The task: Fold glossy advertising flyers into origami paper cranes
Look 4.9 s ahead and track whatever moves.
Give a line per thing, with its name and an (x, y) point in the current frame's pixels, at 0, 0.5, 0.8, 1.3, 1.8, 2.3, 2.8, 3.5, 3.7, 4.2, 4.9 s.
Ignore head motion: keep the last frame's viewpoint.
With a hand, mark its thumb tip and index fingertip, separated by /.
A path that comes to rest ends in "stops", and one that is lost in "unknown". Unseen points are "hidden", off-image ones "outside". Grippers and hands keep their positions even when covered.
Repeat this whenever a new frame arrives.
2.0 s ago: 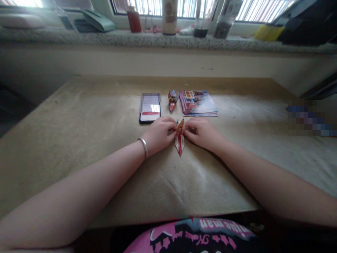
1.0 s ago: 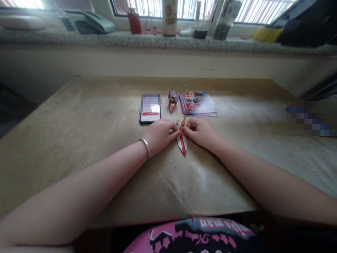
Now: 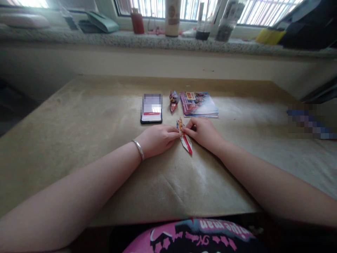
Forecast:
right hand: (184, 129)/(188, 131) (184, 128)/(188, 131) (187, 131)/(188, 132) (192, 135)/(187, 136) (192, 135)/(186, 136) (194, 132)/(184, 135) (189, 134)/(185, 134) (189, 133)/(187, 136) (189, 135)/(186, 137) (189, 132)/(188, 137) (192, 134)/(185, 131)

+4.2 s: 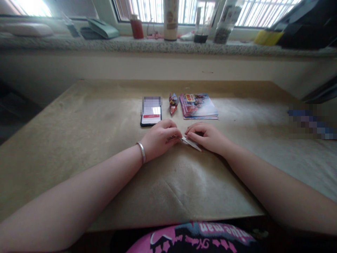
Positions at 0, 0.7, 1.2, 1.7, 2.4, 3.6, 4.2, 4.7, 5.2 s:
red and white folded flyer: (186, 141) (183, 144) (183, 144) (183, 144) (183, 140) (184, 134) stops
left hand: (180, 139)/(181, 139) (178, 138)/(180, 142) (179, 140)/(179, 141) (179, 141)/(179, 142) (178, 144)/(179, 143) (179, 139)/(178, 141) (178, 137)/(177, 139) (178, 137)/(176, 139) (178, 137)/(180, 132)
right hand: (188, 135)/(187, 139) (191, 137)/(184, 133) (187, 141)/(186, 142) (187, 142)/(188, 142) (189, 144)/(185, 146) (188, 141)/(186, 142) (186, 137)/(187, 139) (185, 136)/(188, 139) (184, 135)/(186, 135)

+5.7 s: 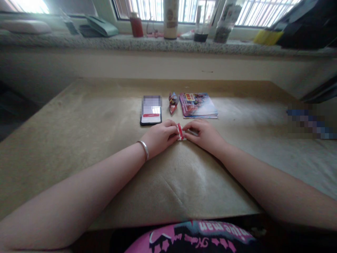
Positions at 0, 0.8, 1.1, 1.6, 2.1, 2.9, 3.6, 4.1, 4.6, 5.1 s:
right hand: (183, 134)/(183, 132) (182, 136)/(182, 132) (183, 136)/(183, 133) (185, 138)/(184, 138) (184, 142)/(185, 139) (186, 134)/(188, 135) (186, 138)/(187, 139) (188, 137)/(188, 140) (185, 133)/(185, 134) (189, 133)/(185, 135)

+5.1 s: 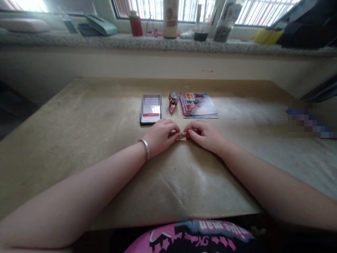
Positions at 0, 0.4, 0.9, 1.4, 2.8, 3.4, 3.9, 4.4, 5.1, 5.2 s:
red and white folded flyer: (182, 136) (181, 138) (181, 138) (181, 138) (178, 128) (177, 129) (178, 133) (180, 129) stops
left hand: (180, 135)/(179, 135) (179, 136)/(177, 136) (179, 140)/(178, 140) (179, 140)/(176, 140) (179, 132)/(175, 123) (179, 131)/(179, 132) (180, 127)/(177, 134) (181, 130)/(183, 125) (184, 133)/(178, 126) (185, 135)/(178, 128)
right hand: (189, 133)/(185, 134) (185, 136)/(185, 136) (186, 138)/(186, 142) (187, 142)/(184, 139) (184, 130)/(189, 133) (181, 136)/(185, 137) (181, 138)/(186, 141) (182, 134)/(181, 138) (181, 133)/(183, 131) (182, 132)/(183, 130)

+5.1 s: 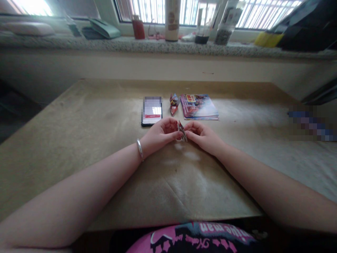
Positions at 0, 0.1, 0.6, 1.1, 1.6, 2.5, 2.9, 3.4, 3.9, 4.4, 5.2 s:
red and white folded flyer: (182, 131) (182, 132) (180, 133) (181, 134) (182, 138) (182, 145) (182, 143) (181, 145) (182, 142) (181, 140) (178, 139)
left hand: (185, 135)/(180, 128) (186, 137)/(179, 129) (186, 134)/(177, 131) (184, 133)/(180, 129) (186, 139)/(180, 135) (186, 144)/(181, 137) (186, 142)/(181, 137) (187, 143)/(183, 139) (186, 140)/(185, 137) (186, 138)/(183, 138) (185, 137)/(178, 139)
right hand: (183, 134)/(184, 133) (183, 133)/(184, 131) (183, 136)/(183, 135) (184, 134)/(184, 134) (184, 136)/(186, 132) (187, 140)/(189, 138) (189, 138)/(188, 137) (190, 140)/(191, 139) (191, 136)/(193, 139) (189, 135)/(189, 137) (188, 135)/(187, 137)

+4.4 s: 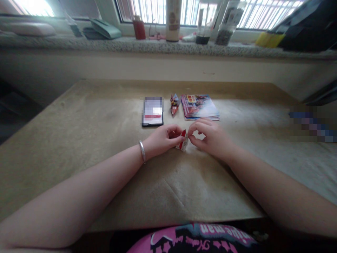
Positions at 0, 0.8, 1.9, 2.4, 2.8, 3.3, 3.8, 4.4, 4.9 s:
red and white folded flyer: (182, 141) (179, 140) (180, 141) (181, 135) (180, 134) (180, 133) (181, 133) (181, 134) (180, 135)
left hand: (187, 139)/(184, 139) (186, 138)/(179, 140) (188, 138)/(181, 142) (185, 136)/(180, 140) (184, 135)/(179, 138) (185, 136)/(181, 137) (184, 136)/(181, 136) (186, 136)/(181, 136) (187, 132)/(182, 135)
right hand: (190, 136)/(190, 138) (189, 136)/(188, 138) (189, 135)/(189, 137) (189, 136)/(190, 138) (187, 137)/(189, 137) (188, 136)/(190, 138) (184, 136)/(187, 138) stops

